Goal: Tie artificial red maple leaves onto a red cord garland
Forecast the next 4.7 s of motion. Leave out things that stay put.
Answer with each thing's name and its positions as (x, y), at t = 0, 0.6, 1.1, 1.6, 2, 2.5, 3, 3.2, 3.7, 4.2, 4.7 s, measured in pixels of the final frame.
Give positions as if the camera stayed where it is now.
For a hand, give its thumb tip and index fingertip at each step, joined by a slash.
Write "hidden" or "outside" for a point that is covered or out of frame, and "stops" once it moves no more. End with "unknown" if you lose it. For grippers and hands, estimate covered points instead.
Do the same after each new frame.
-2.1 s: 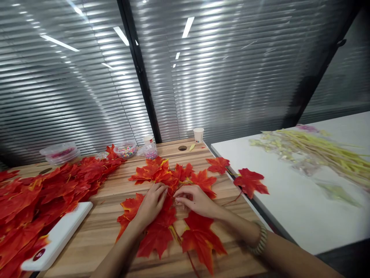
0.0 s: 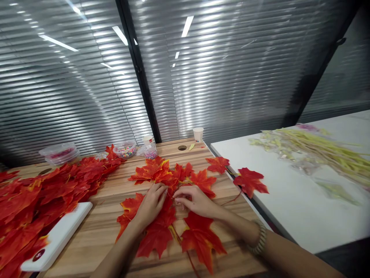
left hand: (167, 192)/(172, 191) (168, 193)/(173, 192) (168, 194)/(173, 193) (168, 194)/(174, 194) (168, 195)/(174, 194) (167, 192)/(171, 192) (165, 191)/(169, 189) (165, 193)/(167, 193) (164, 194)/(159, 204) (166, 194)/(166, 197) (164, 194)/(169, 192)
right hand: (177, 199)/(172, 200) (178, 201)/(172, 202) (177, 203)/(173, 204) (176, 205)/(172, 206) (177, 206)/(173, 207) (178, 203)/(172, 202) (180, 193)/(175, 191) (181, 191)/(176, 189) (186, 182)/(184, 181) (190, 178)/(187, 177) (193, 174)/(190, 172)

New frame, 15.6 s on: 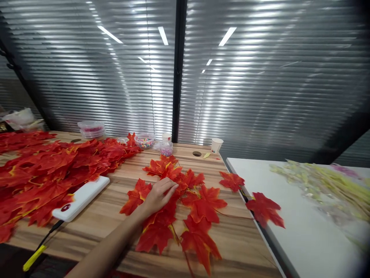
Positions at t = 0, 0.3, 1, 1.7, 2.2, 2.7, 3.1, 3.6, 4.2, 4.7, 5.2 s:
red cord garland with maple leaves: (178, 205) (180, 203) (176, 200) (181, 200) (177, 200) (177, 199) (181, 205) (187, 204) (184, 199) stops
red maple leaf sprig: hidden hidden hidden hidden hidden hidden (178, 197) (190, 208) (190, 198) (193, 202) (192, 206)
left hand: (175, 188)/(178, 190) (173, 185)/(177, 187) (163, 172)/(164, 175) (139, 181)/(145, 176) (54, 175)/(54, 166) unknown

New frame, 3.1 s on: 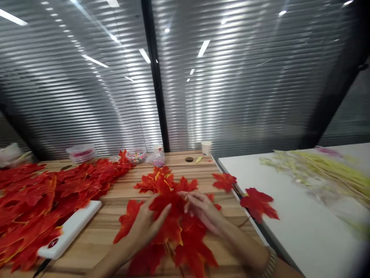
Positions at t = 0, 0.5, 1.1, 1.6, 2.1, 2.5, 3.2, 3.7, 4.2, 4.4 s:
red cord garland with maple leaves: (172, 216) (179, 214) (176, 209) (177, 210) (177, 211) stops
red maple leaf sprig: (168, 208) (181, 218) (182, 208) (185, 211) (185, 216) (185, 218) (184, 220) stops
left hand: (168, 209)/(172, 209) (173, 214)/(182, 223) (183, 200)/(178, 205) (183, 200)/(181, 196) (185, 205)/(184, 192) (187, 205)/(185, 197) (189, 210)/(185, 202) (189, 209)/(186, 204) (190, 209)/(187, 203) (189, 210)/(188, 202)
right hand: (189, 198)/(187, 200) (186, 196)/(182, 201) (187, 194)/(185, 199) (187, 198)/(184, 202) (186, 201)/(184, 206) (187, 204)/(186, 210) (186, 206)/(187, 214) (187, 208)/(186, 214) (186, 206)/(184, 212) (186, 206)/(183, 211)

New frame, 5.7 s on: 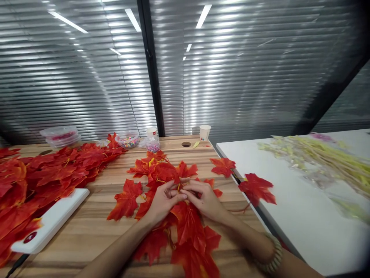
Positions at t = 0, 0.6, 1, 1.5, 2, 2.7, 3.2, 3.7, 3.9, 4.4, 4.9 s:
red maple leaf sprig: (183, 205) (181, 193) stops
left hand: (188, 197)/(185, 184) (185, 190)/(184, 179) stops

